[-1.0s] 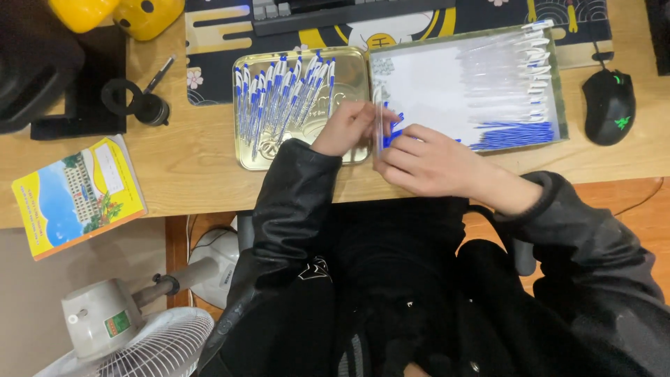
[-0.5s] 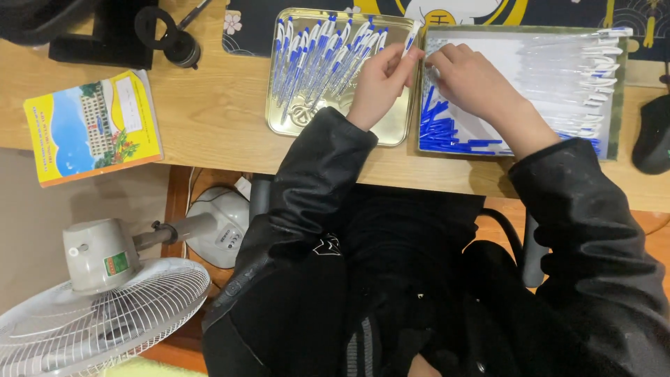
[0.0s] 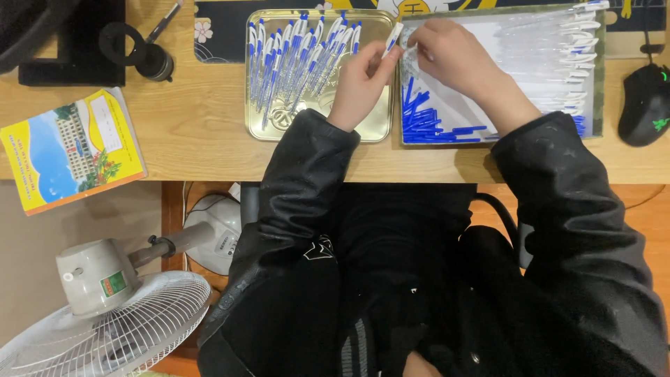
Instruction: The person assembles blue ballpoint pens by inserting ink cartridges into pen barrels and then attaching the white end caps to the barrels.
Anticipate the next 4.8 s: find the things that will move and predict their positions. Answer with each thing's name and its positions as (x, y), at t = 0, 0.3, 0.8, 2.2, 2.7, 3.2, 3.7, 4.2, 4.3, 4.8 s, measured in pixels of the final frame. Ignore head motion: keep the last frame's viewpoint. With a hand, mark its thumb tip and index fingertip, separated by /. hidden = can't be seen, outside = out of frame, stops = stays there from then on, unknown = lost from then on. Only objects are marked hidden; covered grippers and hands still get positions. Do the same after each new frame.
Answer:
clear pen barrel with white clip: (389, 45) (405, 51) (406, 63) (407, 48) (407, 65) (408, 75) (405, 75) (405, 75) (406, 77) (413, 73)
thin blue ink cartridge: hidden hidden hidden hidden (511, 65) (482, 51) (398, 78) hidden hidden hidden
blue plastic pen plunger: hidden hidden hidden hidden hidden hidden (469, 130) (469, 130) (471, 129) (458, 117)
small metal pen spring: hidden (450, 28) (426, 55) hidden hidden hidden hidden hidden hidden hidden
left hand: (398, 54)/(401, 59) (403, 63)/(404, 47) (410, 71)/(412, 59) (403, 61)/(405, 49) (410, 73)/(413, 55) (415, 78)/(420, 65) stops
right hand: (421, 51)/(415, 45) (456, 22)/(460, 15) (433, 51)/(431, 46) (557, 115)/(553, 119) (514, 61)/(505, 53) (505, 41)/(491, 42) (450, 91)/(450, 81) (473, 133)/(473, 133) (474, 134)/(473, 130) (468, 124)/(475, 118)

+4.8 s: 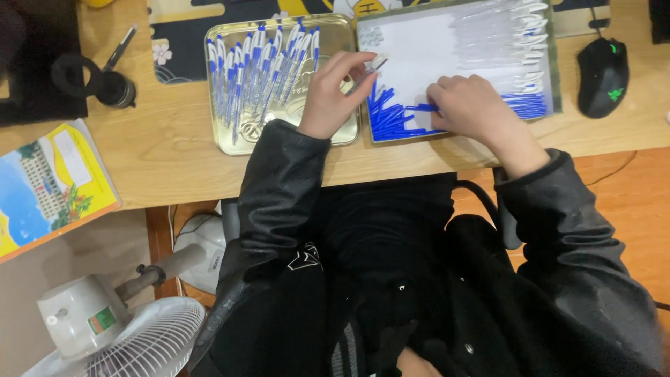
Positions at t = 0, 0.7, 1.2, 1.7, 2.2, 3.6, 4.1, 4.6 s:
blue plastic pen plunger: (422, 108) (421, 94) (421, 76) (416, 57) (408, 61) (392, 58) stops
left hand: (373, 76)/(375, 59) (374, 78)/(377, 59) (377, 77)/(379, 56) (373, 80)/(377, 63) (371, 79)/(376, 64) (367, 74)/(362, 63) (373, 77)/(369, 50) (370, 77)/(365, 64)
right hand: (434, 114)/(440, 107) (427, 108)/(411, 89) (419, 89)/(413, 78) (414, 62)/(418, 54) (403, 65)/(398, 62) (410, 90)/(400, 62) (406, 90)/(394, 65) (414, 83)/(404, 55)

